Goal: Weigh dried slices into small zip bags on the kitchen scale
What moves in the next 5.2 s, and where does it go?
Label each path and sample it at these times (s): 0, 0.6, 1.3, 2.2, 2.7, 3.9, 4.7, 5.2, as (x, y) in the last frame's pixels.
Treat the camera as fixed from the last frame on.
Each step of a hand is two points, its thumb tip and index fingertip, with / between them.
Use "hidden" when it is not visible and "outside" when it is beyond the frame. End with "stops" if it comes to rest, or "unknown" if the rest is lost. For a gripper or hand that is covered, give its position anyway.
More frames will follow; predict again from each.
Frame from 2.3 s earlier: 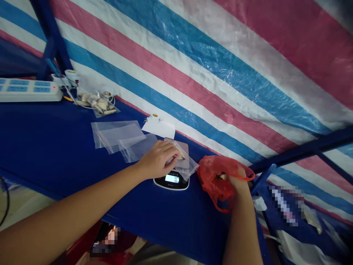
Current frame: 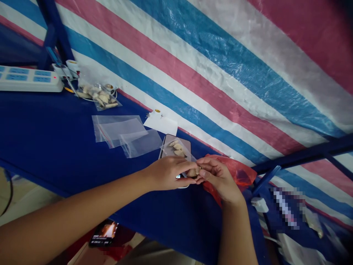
pale dried slice: (192, 173) (191, 169) (229, 189) hidden hidden hidden (197, 174) (192, 169)
left hand: (194, 179)/(198, 171) (188, 173)/(197, 167) (188, 169)/(193, 163) (188, 167)/(191, 162) (187, 166)/(192, 162) (192, 173)/(200, 166) (168, 149)/(180, 150) (168, 149)/(171, 158)
right hand: (200, 172)/(197, 164) (198, 167)/(199, 161) (228, 188)/(225, 185) (240, 168)/(251, 152) (252, 171)/(252, 166) (197, 170)/(196, 167) (204, 174)/(204, 174) (205, 163)/(204, 162)

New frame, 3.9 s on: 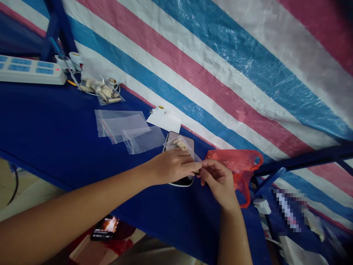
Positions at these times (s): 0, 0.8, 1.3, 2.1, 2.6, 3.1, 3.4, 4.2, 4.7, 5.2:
clear zip bag of dried slices: (184, 151) (186, 157) (186, 153) (185, 154) (186, 154) (186, 154) (185, 154) (183, 148) (166, 149) (118, 73)
pale dried slice: hidden (202, 173) (197, 168) (189, 161) (189, 161) (189, 161) (189, 161) hidden hidden hidden
left hand: (195, 172)/(204, 165) (172, 146)/(184, 148) (172, 146)/(175, 156) (171, 146)/(174, 157) (171, 146)/(175, 157) (170, 146)/(175, 155) (175, 147)/(179, 154) (164, 124)/(168, 125) (168, 165)/(170, 158) (124, 65)/(118, 64)
right hand: (201, 169)/(200, 166) (207, 173)/(207, 173) (209, 162)/(208, 161) (209, 162)/(208, 162) (209, 163)/(207, 164) (208, 164)/(208, 166) (209, 164)/(213, 168) (202, 134)/(201, 125) (177, 131)/(169, 124) (124, 183)/(106, 182)

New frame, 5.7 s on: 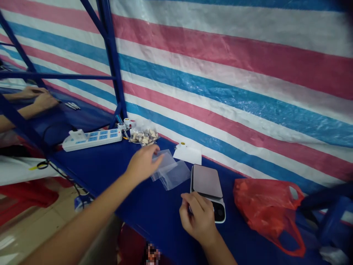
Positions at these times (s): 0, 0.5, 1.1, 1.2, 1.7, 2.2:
clear zip bag: (175, 174) (176, 170) (224, 223) (217, 219) (204, 226) (204, 217)
left hand: (161, 153)/(159, 150) (167, 172)/(168, 164) (224, 190)/(226, 179) (221, 186)/(220, 175) (217, 186)/(216, 175) (214, 179)/(223, 193)
right hand: (187, 200)/(180, 197) (193, 195)/(188, 192) (254, 177)/(235, 183) (242, 180)/(227, 182) (216, 197)/(214, 196) (221, 196)/(218, 195)

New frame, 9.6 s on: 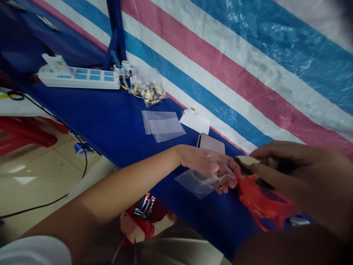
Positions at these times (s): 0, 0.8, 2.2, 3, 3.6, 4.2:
handful of dried slices: hidden (233, 162) (238, 147) (236, 145) (235, 137) (223, 139)
left hand: (222, 170)/(238, 177) (226, 176)/(241, 188) (227, 166)/(236, 171) (227, 164)/(239, 171) (225, 163)/(233, 172) (223, 155)/(228, 164)

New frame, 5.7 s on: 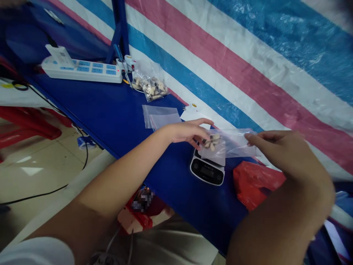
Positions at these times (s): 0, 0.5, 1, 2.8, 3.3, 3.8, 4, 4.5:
clear zip bag: (225, 144) (220, 152) stops
red plastic bag: (256, 185) (256, 185) (256, 185) hidden (269, 190) (270, 193) stops
dark-edged dried slices: hidden hidden hidden hidden hidden (268, 194) (259, 191) (261, 178)
left hand: (211, 141)/(215, 126) (201, 122)/(200, 124) (201, 123)/(189, 129) (198, 129)/(190, 131) stops
right hand: (245, 136)/(251, 149) (251, 155)/(245, 164) (251, 164)/(252, 160) unknown

